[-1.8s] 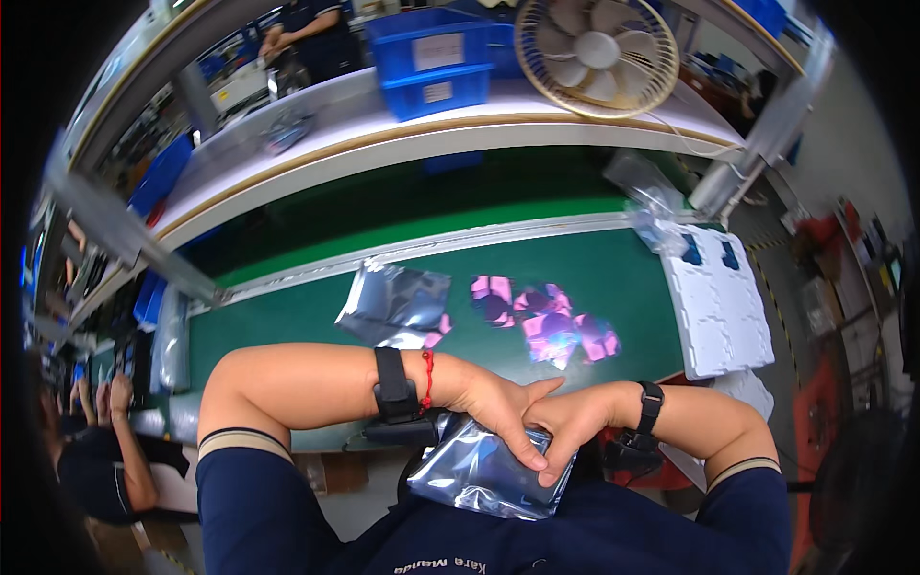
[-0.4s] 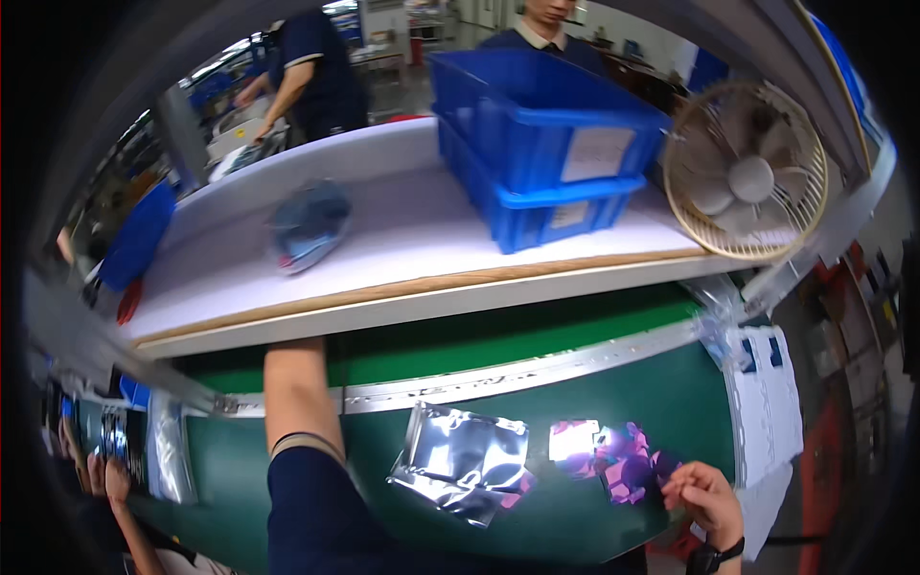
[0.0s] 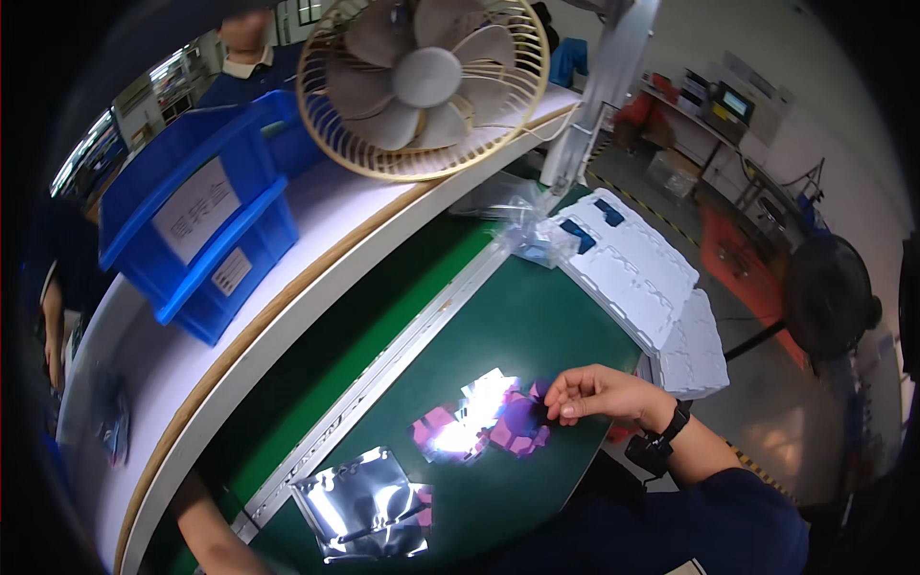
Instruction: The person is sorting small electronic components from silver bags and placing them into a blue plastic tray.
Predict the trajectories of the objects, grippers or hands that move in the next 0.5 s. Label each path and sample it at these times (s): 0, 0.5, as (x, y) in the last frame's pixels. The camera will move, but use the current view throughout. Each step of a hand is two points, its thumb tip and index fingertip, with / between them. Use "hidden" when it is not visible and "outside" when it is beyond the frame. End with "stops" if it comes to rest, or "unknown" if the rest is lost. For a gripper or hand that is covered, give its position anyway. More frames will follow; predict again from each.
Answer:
left hand: (177, 365)/(180, 357) (183, 486)/(168, 471)

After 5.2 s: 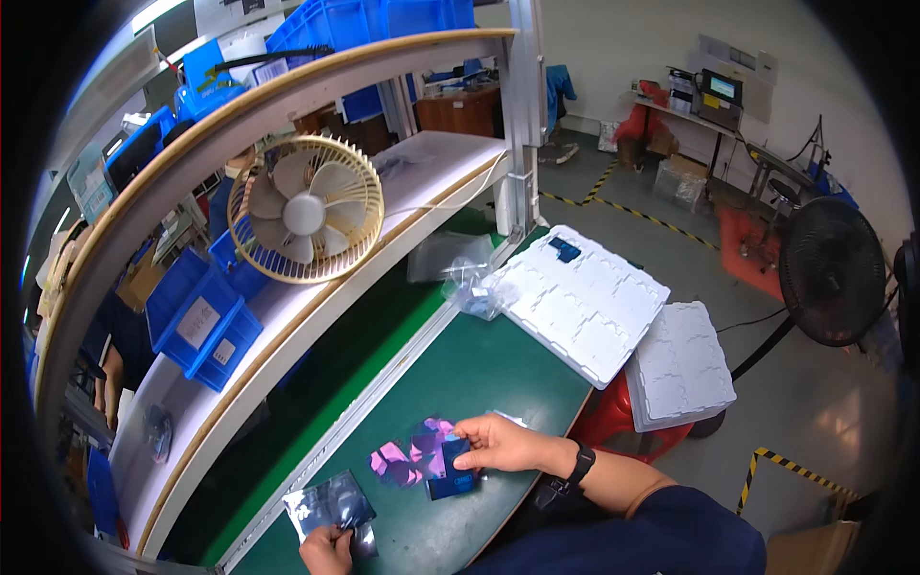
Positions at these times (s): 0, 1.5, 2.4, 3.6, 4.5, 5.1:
dark blue L-shaped component: (454, 471) (424, 442) (424, 474) (406, 488) (485, 361) (480, 364)
silver antistatic bag: (333, 507) (421, 498) (411, 485) (392, 472) (477, 353) (476, 359)
left hand: (350, 537)/(340, 531) (416, 488)/(422, 485) (420, 478)/(409, 464) (349, 462)/(376, 442) (363, 540)/(338, 511) (482, 511)/(466, 476)
right hand: (454, 466)/(443, 454) (424, 447)/(416, 429) (421, 471)/(415, 447) (418, 471)/(410, 454) (481, 344)/(480, 331) (557, 238)/(562, 234)

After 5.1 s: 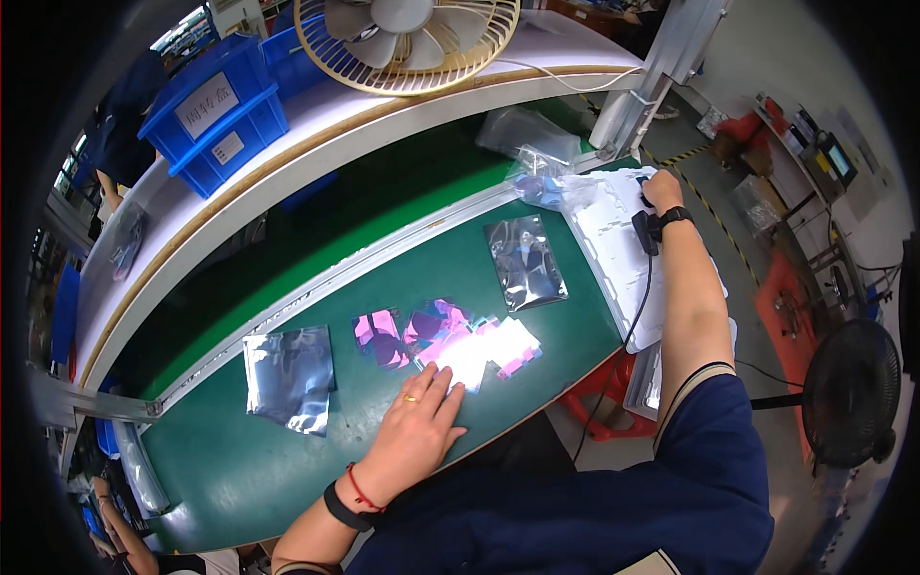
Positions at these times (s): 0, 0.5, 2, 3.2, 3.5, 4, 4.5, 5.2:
dark blue L-shaped component: (645, 187) (666, 180) (384, 370) (398, 379) (383, 377) (406, 373) (419, 394) (414, 416)
silver antistatic bag: (289, 371) (289, 371) (289, 371) (310, 370) (371, 371) (414, 394) (429, 383) (427, 393)
pink protective film: (506, 349) (527, 390) (410, 343) (451, 342) (430, 338) (436, 344) hidden hidden
left hand: (460, 433)/(461, 389) (511, 445)/(532, 416) (406, 361)/(400, 346) (309, 389)/(305, 387) (370, 388)/(356, 391) (408, 386)/(416, 391) (420, 388)/(418, 376) (443, 389)/(433, 364)
right hand: (645, 184)/(651, 184) (671, 172)/(679, 164) (427, 348)/(438, 318) (457, 348)/(458, 324) (444, 347)/(449, 331) (442, 352)/(442, 332) (440, 333)/(450, 330) (437, 368)/(447, 351)

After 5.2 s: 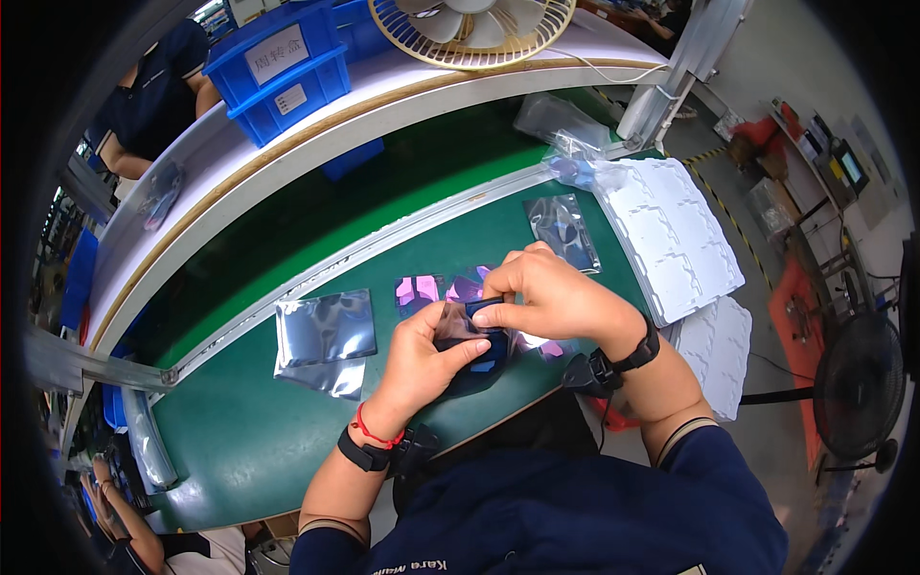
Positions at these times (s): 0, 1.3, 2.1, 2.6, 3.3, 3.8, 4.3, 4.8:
dark blue L-shaped component: (479, 349) (430, 272) (503, 257) hidden hidden hidden hidden hidden
silver antistatic bag: (471, 349) (445, 294) (502, 264) (559, 233) stops
white molded tray: (668, 239) (668, 239) (668, 239) (680, 229) (760, 294) (714, 357) (710, 346) (714, 353)
left hand: (486, 347)/(476, 323) (355, 243)/(414, 210) (399, 259)/(472, 262) (396, 348)/(406, 338) (416, 354)/(417, 353) (428, 342)/(427, 346) (431, 342)/(431, 346) (453, 332)/(452, 332)
right hand: (484, 323)/(493, 309) (486, 331)/(468, 300) (529, 274)/(533, 260) (618, 263)/(636, 252) (725, 309)/(736, 304) (666, 346)/(679, 344) (663, 337)/(680, 334) (704, 278)/(718, 265)

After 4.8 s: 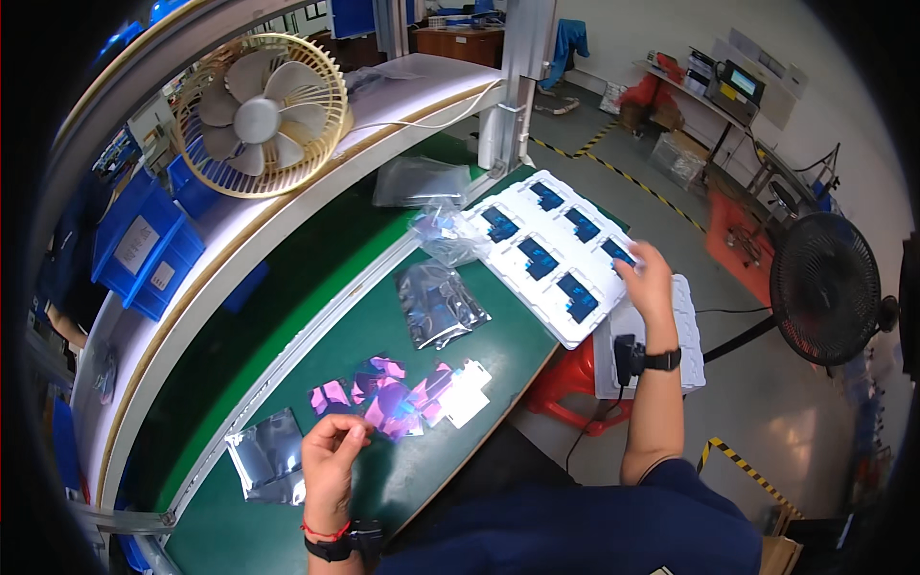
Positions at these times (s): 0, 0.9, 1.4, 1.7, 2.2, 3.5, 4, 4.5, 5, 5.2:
clear plastic bag: (450, 234) (357, 389) (384, 417) (388, 418) (291, 487) (342, 290) (371, 257) stops
pack of gray antistatic bags: (421, 183) (421, 183) (421, 183) (421, 183) (421, 183) (418, 184) (404, 188) (394, 212) stops
bunch of pink protective films: hidden (349, 392) (378, 397) (385, 395) (371, 386) stops
left hand: (362, 427)/(363, 426) (357, 414)/(353, 384) (373, 428)/(368, 394) (377, 433)/(373, 400) (288, 498)/(293, 480) (329, 314)/(325, 281) (365, 265)/(369, 260) (290, 372)/(291, 358) (314, 503)/(308, 487) (396, 495)/(386, 479)
right hand: (609, 272)/(621, 253) (390, 443)/(384, 433) (384, 357)/(381, 346) (402, 384)/(399, 373) (389, 370)/(383, 369) (443, 202)/(448, 193) (436, 192)/(435, 195) (575, 254)/(576, 242) (611, 254)/(620, 248) (617, 247)/(627, 239)

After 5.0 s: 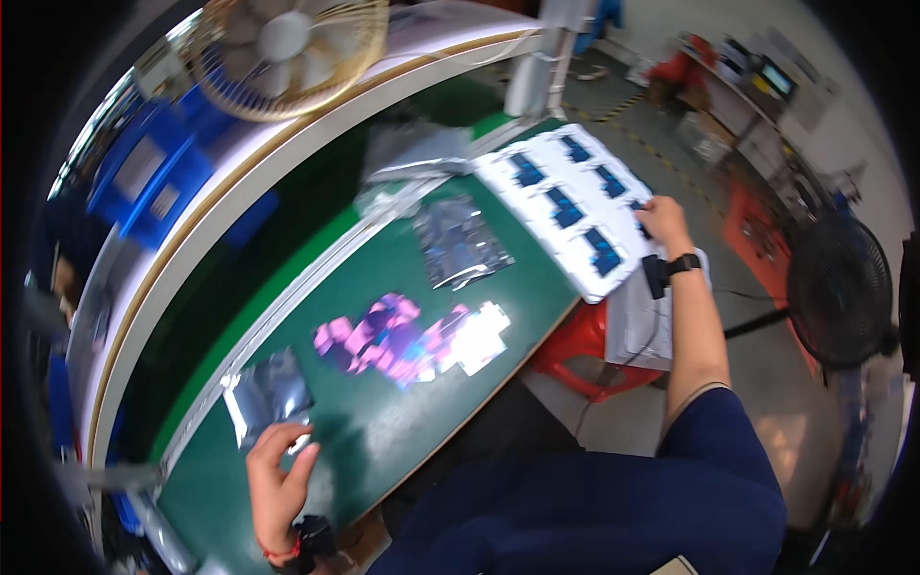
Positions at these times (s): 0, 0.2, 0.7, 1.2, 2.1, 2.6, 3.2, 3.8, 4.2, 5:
dark blue L-shaped component: (643, 220) (650, 219) (658, 226) (565, 271) (401, 343) (410, 319) (417, 319) (391, 322) (400, 328) (410, 369)
silver antistatic bag: (267, 392) (267, 392) (267, 392) (267, 392) (267, 392) (269, 386) (273, 383) (380, 356) (400, 363) (392, 374)
pink protective film: hidden (477, 337) (486, 372) (431, 315) (395, 349) (405, 326) (412, 328) hidden hidden hidden
left hand: (312, 451)/(307, 432) (402, 444)/(393, 426) (487, 413)/(495, 385) (411, 317)/(413, 311) (410, 357)/(396, 333) (296, 415)/(282, 385) (280, 404)/(277, 408) (385, 386)/(374, 393) (393, 365)/(398, 368) (408, 361)/(395, 342)
right hand: (637, 218)/(646, 214) (642, 212)/(653, 206) (655, 216)/(657, 195) (562, 253)/(562, 231) (402, 341)/(395, 317) (413, 310)/(409, 277) (418, 309)/(413, 284) (397, 319)/(390, 291) (403, 320)/(405, 300) (398, 341)/(401, 326)

